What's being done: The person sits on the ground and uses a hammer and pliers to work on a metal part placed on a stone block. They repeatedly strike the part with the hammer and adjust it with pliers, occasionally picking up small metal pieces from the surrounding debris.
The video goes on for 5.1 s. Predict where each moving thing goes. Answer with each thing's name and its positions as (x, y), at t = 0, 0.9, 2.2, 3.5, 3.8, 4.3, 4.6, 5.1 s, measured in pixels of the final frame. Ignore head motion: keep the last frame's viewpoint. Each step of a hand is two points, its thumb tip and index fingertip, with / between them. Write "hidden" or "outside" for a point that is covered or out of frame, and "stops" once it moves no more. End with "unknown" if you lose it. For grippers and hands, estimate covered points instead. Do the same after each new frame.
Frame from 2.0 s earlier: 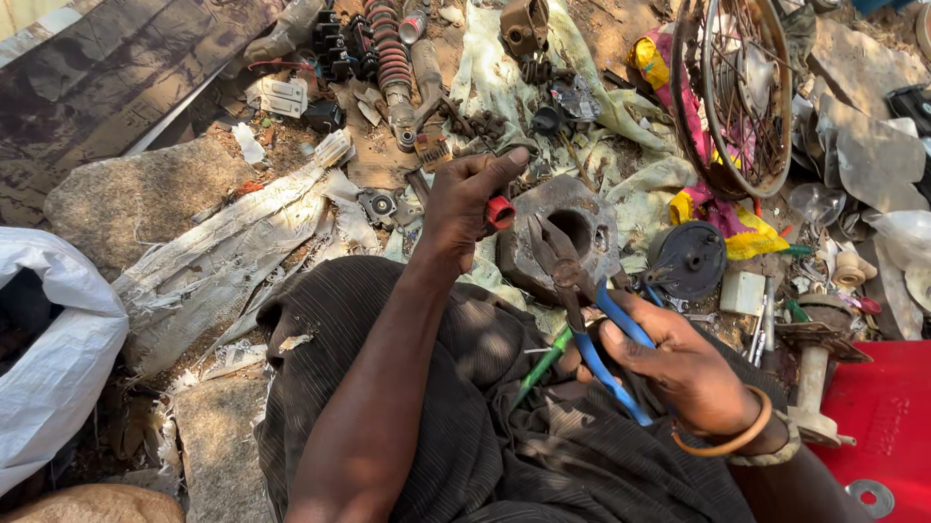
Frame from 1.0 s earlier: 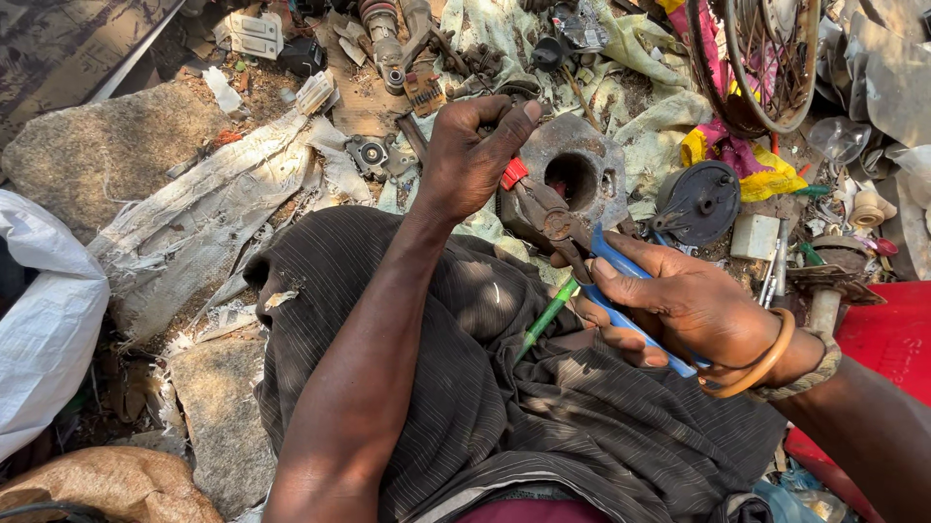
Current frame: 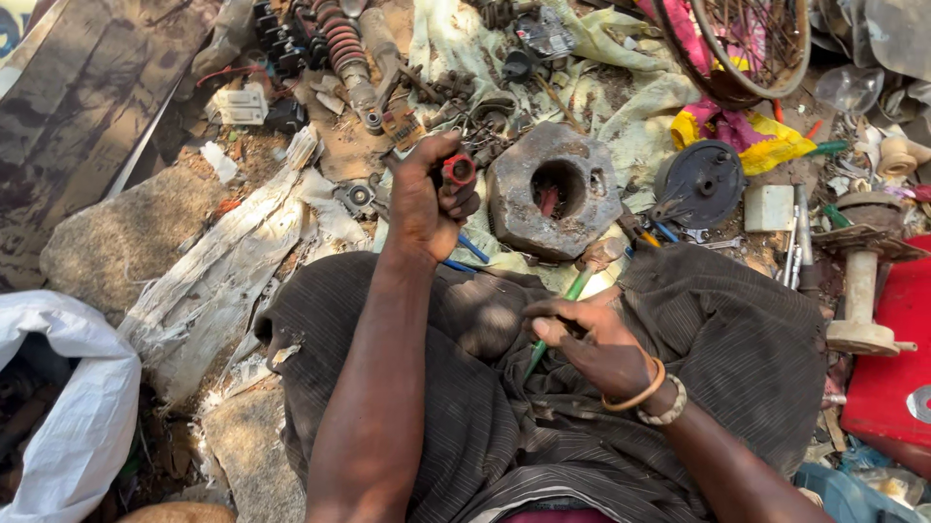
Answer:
green-handled hammer: (567, 301) (567, 301) (575, 256) (700, 243) (643, 222) (655, 226) (642, 262) (637, 262)
small metal tap fitting: (449, 177) (572, 302) (514, 219) (516, 214) (516, 209) (519, 207) (519, 217) (522, 221)
red plastic cap: (460, 170) (593, 312) (534, 223) (534, 220) (533, 216) (537, 214) (537, 228) (539, 230)
left hand: (447, 133)/(436, 168) (576, 316)/(575, 297) (504, 215)/(496, 216) (509, 225)/(493, 224) (510, 225)/(492, 223) (505, 226)/(496, 216) (509, 229)/(498, 221) (505, 233)/(499, 228)
right hand: (531, 333)/(522, 317) (597, 311)/(583, 295) (571, 262)/(568, 286) (672, 268)/(648, 274) (632, 264)/(623, 286) (641, 266)/(630, 288) (624, 254)/(622, 270) (625, 259)/(618, 266)

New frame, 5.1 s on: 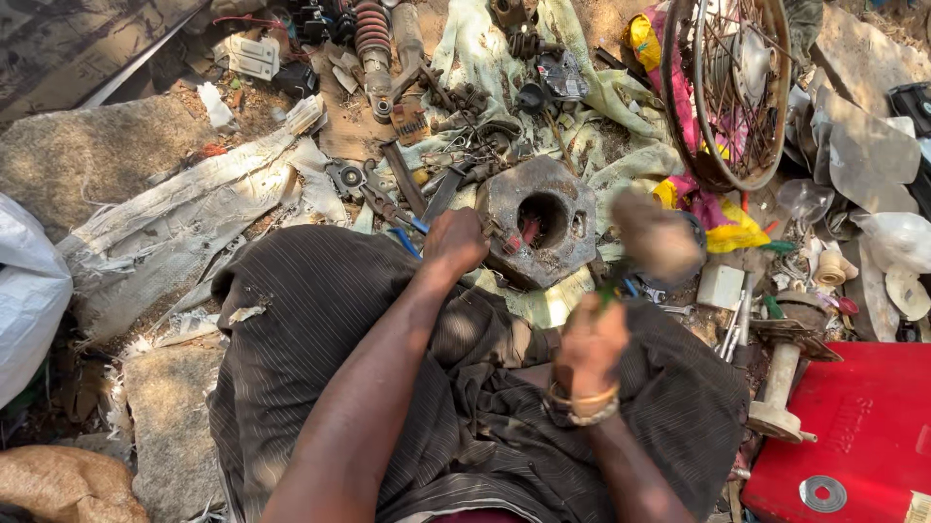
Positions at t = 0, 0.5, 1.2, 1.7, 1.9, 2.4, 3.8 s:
green-handled hammer: (607, 293) (609, 293) (584, 284) (564, 294) (658, 283) (575, 329) (534, 351)
small metal tap fitting: (498, 231) (495, 227) (497, 230) (491, 234) (501, 222) (478, 205) (491, 166)
red plastic cap: (514, 243) (511, 239) (515, 241) (509, 276) (507, 289) (507, 289) (512, 245)
left hand: (479, 239)/(474, 233) (479, 237)/(471, 231) (477, 230)/(474, 223) (475, 228)/(472, 222) (481, 230)/(475, 218) (484, 203)/(478, 191) (498, 183)/(486, 166)
right hand: (597, 289)/(587, 293) (577, 277)/(574, 287) (568, 294)/(563, 312) (553, 301)/(552, 316) (640, 302)/(619, 325) (571, 328)/(560, 333) (495, 257)/(503, 239)

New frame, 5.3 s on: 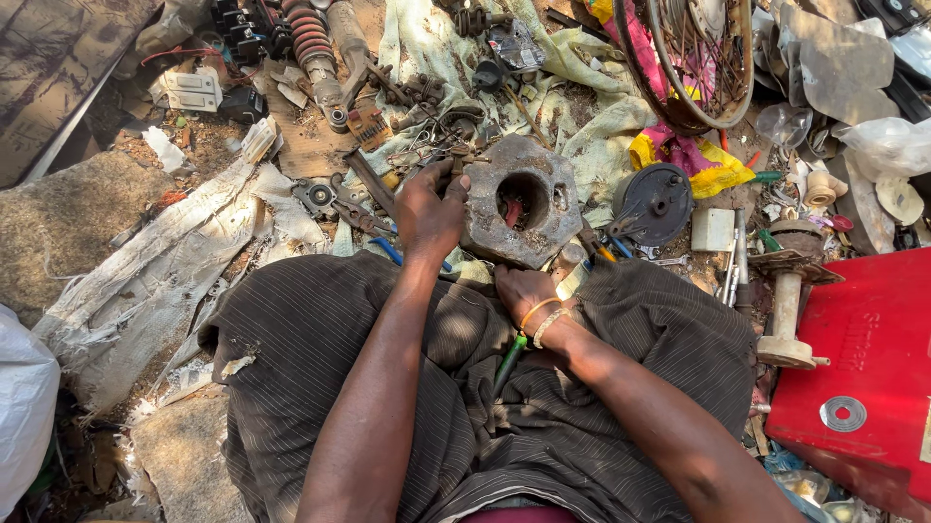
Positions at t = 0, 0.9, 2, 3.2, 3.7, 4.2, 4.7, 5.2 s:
small metal tap fitting: (457, 161) (465, 165) (268, 148) (540, 230) (528, 239) (524, 238) (545, 242) (556, 245)
left hand: (468, 178)/(456, 164) (474, 181)/(459, 165) (295, 166)/(277, 149) (539, 263)/(533, 222) (544, 258)/(539, 254) (545, 255)/(528, 260) (563, 266)/(546, 246) (536, 248)/(529, 233)
right hand: (511, 284)/(514, 281) (518, 290)/(514, 281) (424, 152)/(420, 118) (577, 256)/(569, 244) (565, 266)/(557, 252) (563, 256)/(543, 258) (583, 280)/(581, 267) (481, 486)/(505, 364)

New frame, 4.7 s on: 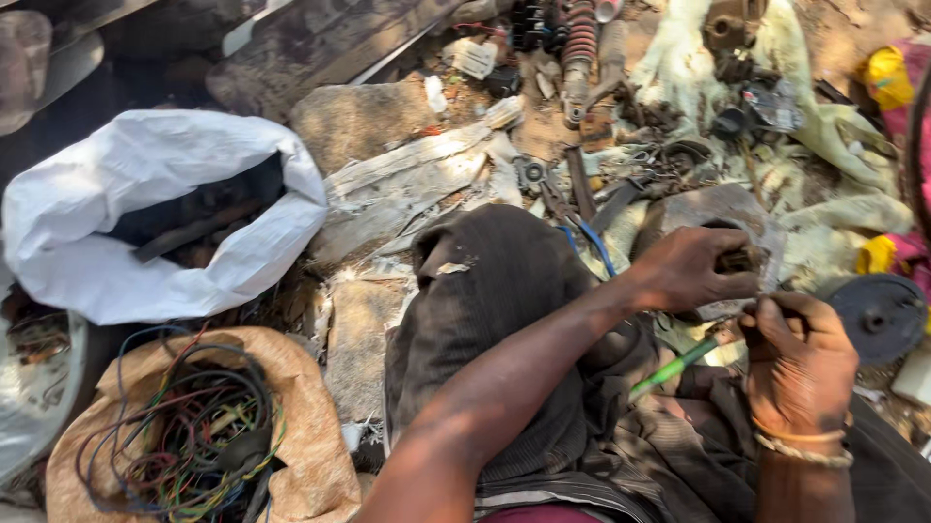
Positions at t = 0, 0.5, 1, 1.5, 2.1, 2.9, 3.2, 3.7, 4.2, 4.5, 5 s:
green-handled hammer: (687, 359) (687, 359) (687, 359) (687, 359) (687, 359) (687, 359) (687, 359) (687, 359) (687, 359) (687, 359) (704, 370)
small metal tap fitting: (745, 260) (762, 263) (782, 266) (784, 284) (738, 281) (677, 248) (690, 266) stops
left hand: (759, 286)/(744, 265) (725, 269)/(719, 255) (750, 286)/(765, 257) (765, 298)/(770, 266) (735, 313)/(722, 296) (661, 259)/(654, 246) (670, 276)/(668, 260) (657, 283)/(670, 260) (645, 203)/(635, 198) (579, 199)/(555, 188) (582, 189)/(566, 186)
right hand: (776, 310)/(777, 297) (675, 370)/(728, 291) (798, 308)/(811, 283) (784, 314)/(796, 291) (723, 317)/(711, 301) (704, 404)/(713, 391) (698, 396)/(709, 392) (699, 404)/(710, 387) (680, 406)/(696, 396) (687, 404)/(696, 400) (673, 359)/(726, 350)

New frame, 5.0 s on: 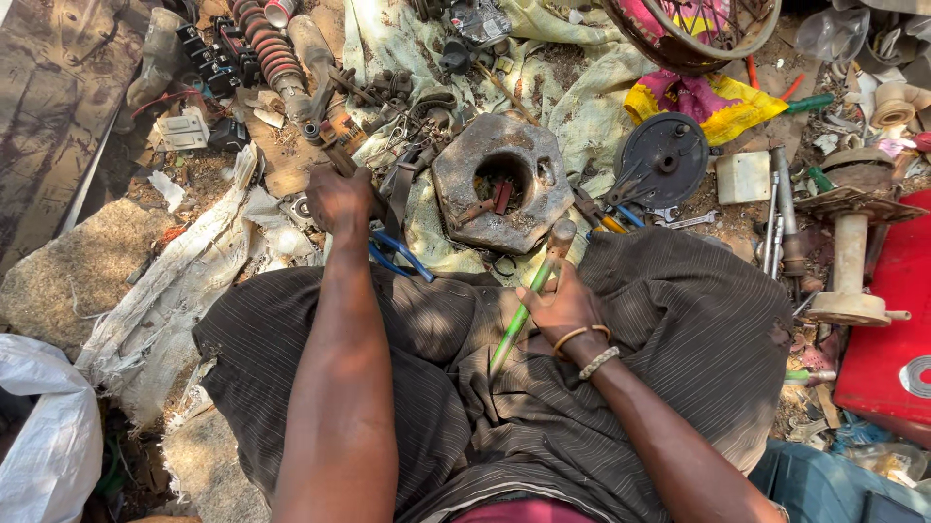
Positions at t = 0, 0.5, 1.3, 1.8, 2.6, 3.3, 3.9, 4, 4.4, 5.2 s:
green-handled hammer: (534, 291) (572, 279) (589, 291) (586, 291) (570, 315) (545, 271) (486, 231) (472, 249) (669, 210) (501, 231)
small metal tap fitting: (476, 211) (476, 211) (476, 211) (476, 211) (476, 211) (471, 206) (460, 193) (450, 202) (463, 194) (450, 194)
flat rusty metal bar: (345, 166) (378, 153) (451, 204) (459, 204) (365, 125) (343, 187) stops
left hand: (362, 173)/(346, 179) (357, 97)/(379, 103) (556, 158)/(519, 149) (538, 158)/(510, 156) (374, 112)/(361, 121) (463, 219)/(452, 196) (449, 212)/(437, 199) (450, 209)/(437, 193) (448, 204)/(438, 194) (454, 204)/(439, 182)
right hand: (517, 288)/(560, 253) (558, 255)/(554, 259) (584, 256)/(581, 271) (585, 256)/(583, 263) (579, 285)/(557, 283) (545, 260)/(534, 251) (488, 221)/(499, 191) (469, 238)/(479, 207) (646, 220)/(652, 173) (507, 237)/(520, 242)

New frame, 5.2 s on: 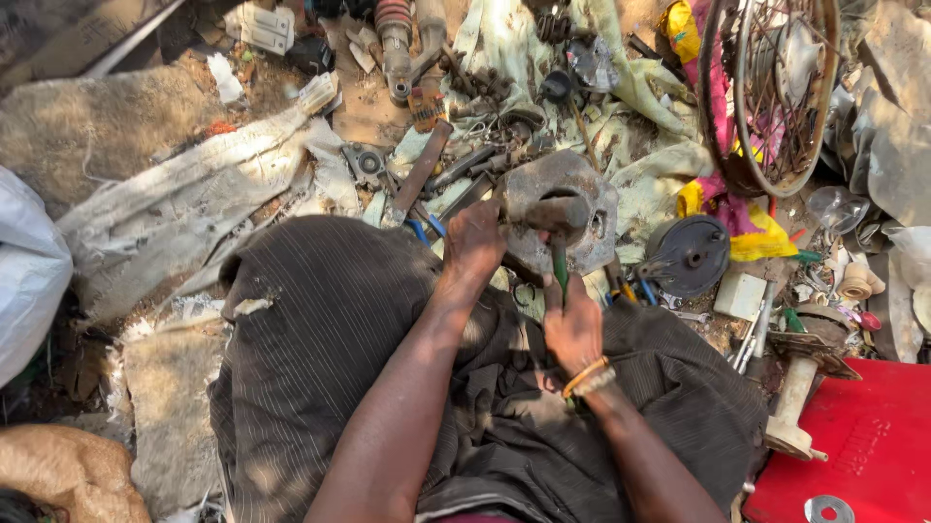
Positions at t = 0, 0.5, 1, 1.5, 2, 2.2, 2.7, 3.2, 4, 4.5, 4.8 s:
green-handled hammer: (560, 269) (695, 271) (780, 248) (812, 291) (776, 211) (759, 268) (828, 298) (576, 250) (916, 235) (653, 222) (705, 280)
left hand: (506, 231)/(501, 207) (502, 235)/(494, 220) (483, 219)/(492, 216) (493, 226)/(492, 215) (495, 222)/(480, 215) (495, 221)/(493, 215) (488, 228)/(491, 207) (498, 222)/(489, 211) (497, 218)/(485, 205) (499, 220)/(487, 199) (504, 221)/(494, 207)
right hand: (551, 276)/(555, 285) (598, 249)/(590, 261) (776, 280)/(741, 258) (851, 275)/(795, 273) (747, 251)/(712, 267) (714, 249)/(684, 242) (891, 279)/(823, 288) (564, 255)/(565, 288) (833, 275)/(788, 288) (639, 274)/(625, 296) (623, 269)/(615, 263)

